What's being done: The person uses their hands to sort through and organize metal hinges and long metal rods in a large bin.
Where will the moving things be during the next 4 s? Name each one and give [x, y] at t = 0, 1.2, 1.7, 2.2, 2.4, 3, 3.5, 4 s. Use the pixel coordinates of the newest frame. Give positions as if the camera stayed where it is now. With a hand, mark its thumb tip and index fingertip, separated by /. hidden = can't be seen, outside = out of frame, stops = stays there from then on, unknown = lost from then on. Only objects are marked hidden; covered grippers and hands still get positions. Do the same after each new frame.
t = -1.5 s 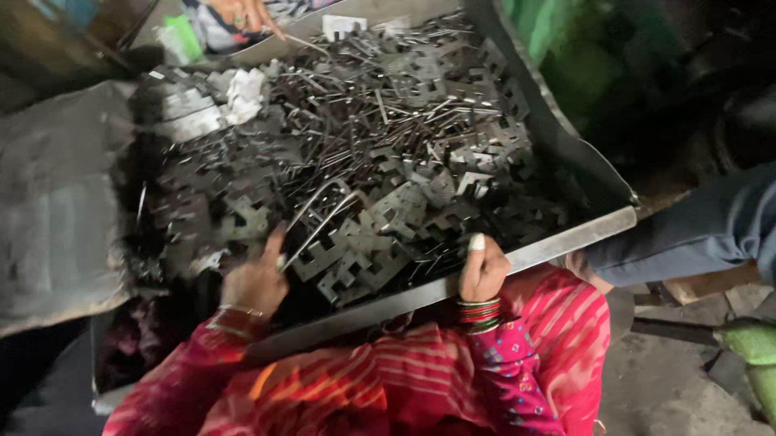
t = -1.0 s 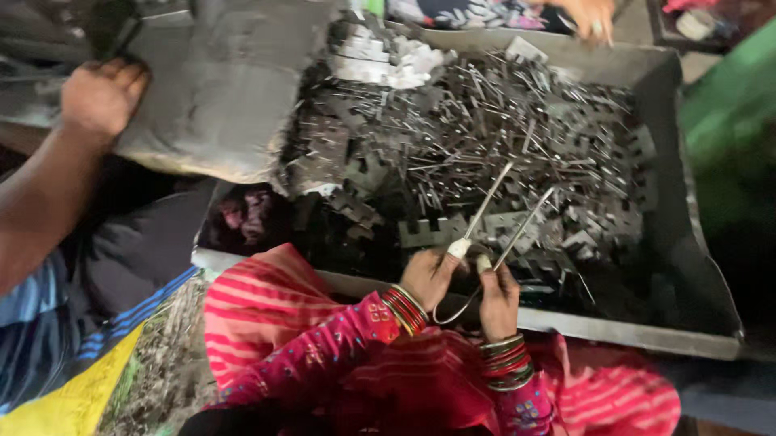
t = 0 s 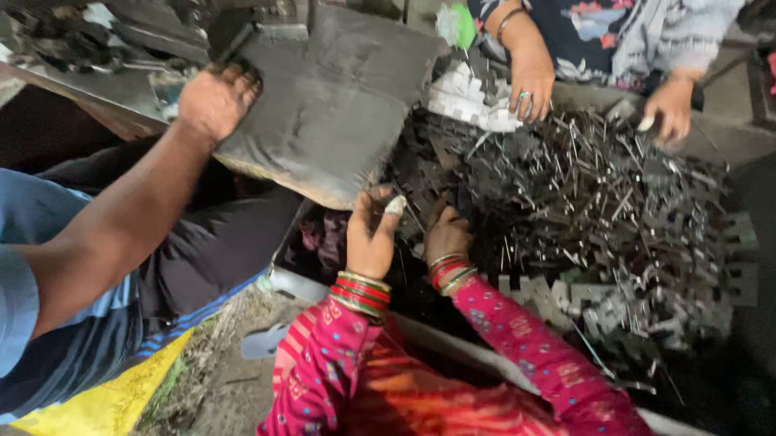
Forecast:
notched steel hinge: hidden hidden [552, 336] [762, 334] [687, 292] [668, 299] [545, 223] [430, 188]
shiny hinge leaf: hidden hidden hidden [488, 249] [506, 236] [467, 220] hidden hidden
left hand: [394, 208]/[389, 191] [407, 214]/[408, 205] [473, 220]/[470, 210] [483, 259]/[473, 245] [496, 233]/[493, 215] [471, 200]/[470, 204] [452, 217]/[447, 206] [415, 180]/[406, 145]
right hand: [441, 223]/[449, 196] [428, 268]/[470, 237] [509, 308]/[517, 295] [706, 322]/[729, 310] [625, 277]/[624, 255] [634, 268]/[622, 265] [548, 310]/[556, 293] [538, 324]/[548, 315]

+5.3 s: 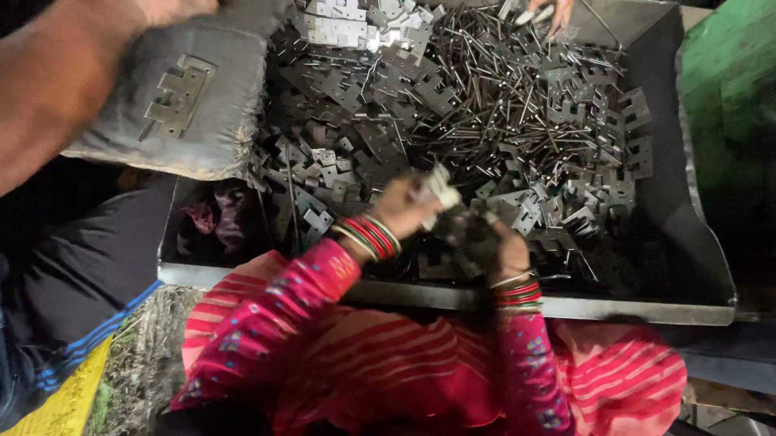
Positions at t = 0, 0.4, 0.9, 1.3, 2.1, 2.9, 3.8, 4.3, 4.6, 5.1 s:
notched steel hinge: [470, 233] [371, 124] [191, 64] [180, 97] stops
notched steel hinge: hidden hidden [486, 208] [552, 221] [496, 236] [109, 59] [115, 84] stops
shiny hinge leaf: hidden hidden hidden [409, 179] [422, 162] hidden hidden hidden hidden hidden
notched steel hinge: hidden hidden hidden hidden hidden hidden [421, 169] [434, 174] [412, 123] [430, 160]
notched hinge leaf: hidden hidden hidden hidden hidden [472, 213] [516, 223] [432, 234] [491, 212] [449, 237]
left hand: [445, 206]/[439, 186] [349, 151]/[354, 125] [239, 84]/[215, 55] [409, 190]/[410, 181] [423, 158]/[421, 146] [118, 64]/[108, 55] [424, 194]/[426, 177] [428, 165]/[429, 156] [395, 139]/[397, 119] [425, 170]/[424, 159]
right hand: [496, 214]/[480, 212] [453, 222]/[461, 206] [460, 234]/[471, 214] [551, 222]/[541, 203] [507, 213]/[493, 207] [458, 217]/[471, 207] [503, 215]/[502, 212] [421, 239]/[439, 235] [478, 219]/[478, 214] [437, 243]/[453, 233]

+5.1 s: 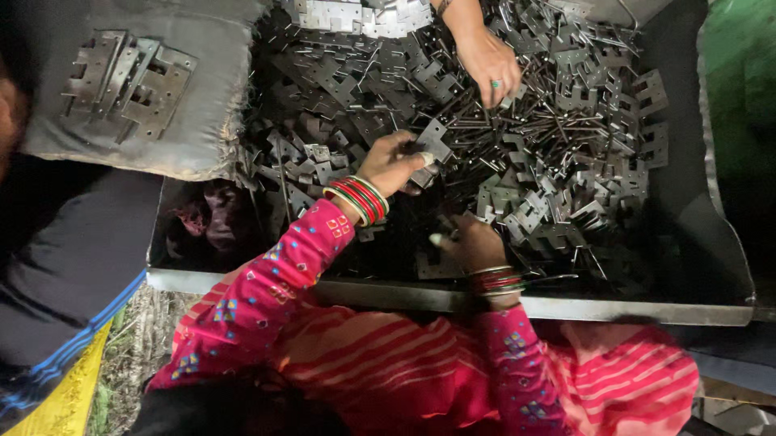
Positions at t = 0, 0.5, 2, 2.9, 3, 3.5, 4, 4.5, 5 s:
notched steel hinge: [429, 151] [428, 162] [292, 80] [155, 34] [119, 79] hidden hidden hidden hidden
notched hinge leaf: [451, 228] [438, 240] hidden hidden hidden hidden hidden hidden hidden
notched steel hinge: hidden hidden [480, 215] [530, 224] [551, 194] [440, 211] [436, 214] [440, 206] [463, 216]
shiny hinge leaf: hidden hidden hidden hidden hidden [371, 137] [406, 136] [408, 154] hidden
left hand: [425, 160]/[424, 147] [428, 165]/[429, 154] [295, 109]/[292, 78] [211, 74]/[183, 54] [315, 129]/[315, 122] [386, 160]/[386, 153] [401, 139]/[394, 132] [405, 149]/[404, 139] [460, 231]/[449, 200]
right hand: [439, 235]/[456, 223] [443, 256]/[437, 238] [526, 225]/[521, 224] [563, 236]/[568, 217] [565, 237]/[574, 214] [431, 213]/[436, 200] [419, 222]/[433, 205] [434, 212]/[436, 200] [485, 200]/[464, 197]

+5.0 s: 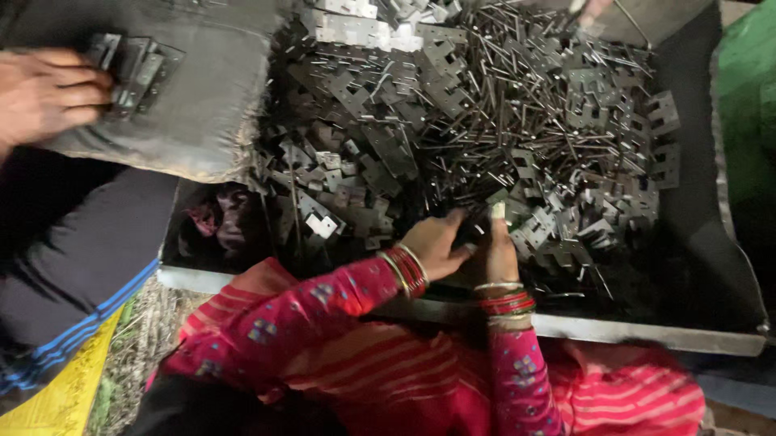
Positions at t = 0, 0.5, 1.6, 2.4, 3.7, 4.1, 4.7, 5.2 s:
notched steel hinge: [478, 230] [197, 61] [203, 81] stops
rusty steel hinge: hidden hidden hidden hidden [537, 243] [438, 239] [543, 234] [453, 217]
left hand: [474, 244]/[464, 214] [218, 83]/[210, 75] [392, 186]/[397, 165] [471, 231]/[464, 210] [397, 196]/[395, 182] [393, 185]/[392, 189] [397, 175]/[395, 162] [446, 221]/[440, 206]
right hand: [500, 215]/[478, 211] [443, 281]/[442, 257] [428, 224]/[438, 224] [505, 223]/[483, 228] [558, 232]/[541, 226] [423, 254]/[436, 244] [523, 228]/[521, 222] [475, 224]/[467, 212]

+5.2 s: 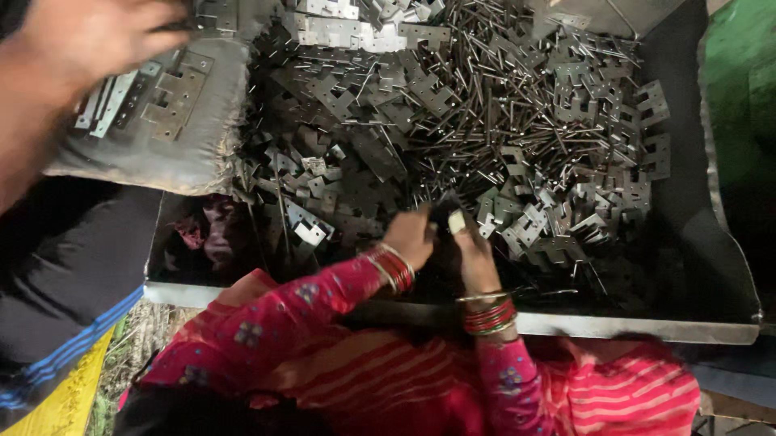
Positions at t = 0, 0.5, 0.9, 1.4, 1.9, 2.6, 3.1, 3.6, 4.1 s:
rusty steel hinge: [445, 218] [426, 176] [270, 88] [205, 66] [178, 92] [178, 92] [178, 92] [178, 92] hidden
notched steel hinge: hidden hidden [512, 230] [513, 236] [531, 241] [428, 230] [486, 233] [398, 150] [116, 44]
shiny hinge leaf: hidden hidden hidden hidden [359, 143] [393, 168] [431, 182] hidden hidden
left hand: [438, 222]/[431, 208] [409, 195]/[409, 182] [287, 112]/[287, 83] [211, 89]/[206, 80] [373, 171]/[368, 176] [395, 169]/[391, 157] [442, 191]/[425, 163] [400, 183]/[399, 150] [129, 68]/[109, 47]
right hand: [467, 225]/[459, 213] [488, 223]/[501, 205] [512, 228]/[515, 224] [511, 226]/[513, 223] [566, 231]/[547, 212] [426, 245]/[423, 229] [500, 222]/[491, 223] [447, 256]/[466, 248] [442, 261]/[456, 233]

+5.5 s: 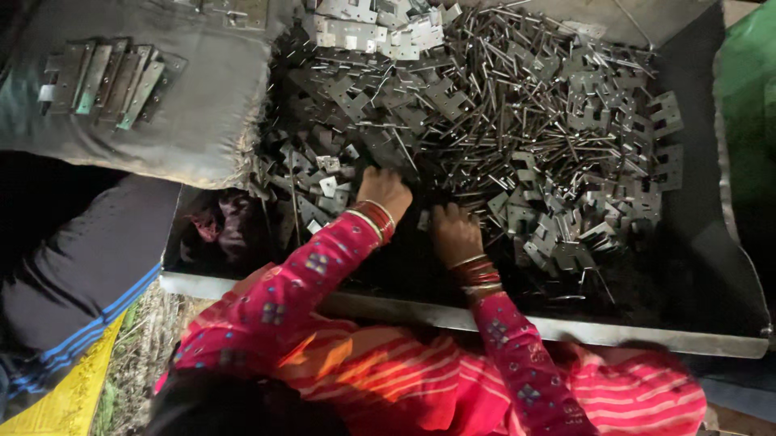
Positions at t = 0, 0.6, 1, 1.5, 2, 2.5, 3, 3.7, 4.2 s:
dark steel hinge: [443, 212] [492, 237] [457, 194] [160, 71] [179, 91] stops
notched steel hinge: hidden hidden hidden hidden hidden [371, 160] [420, 157] [298, 87] [159, 89]
notched hinge leaf: hidden hidden hidden [540, 228] [535, 234] [517, 223] [557, 234] hidden hidden
left hand: [398, 195]/[395, 196] [410, 158]/[414, 144] [429, 203]/[436, 168] [184, 76]/[159, 42] [392, 187]/[392, 184] [388, 180]/[382, 175] [416, 162]/[413, 152] [319, 128]/[313, 120] [271, 114]/[249, 75]
right hand: [439, 222]/[441, 215] [509, 213]/[497, 207] [474, 218]/[464, 208] [531, 247]/[541, 218] [530, 245]/[541, 219] [498, 230]/[502, 223] [557, 225]/[540, 220] [493, 253]/[516, 235] [513, 244]/[529, 233]

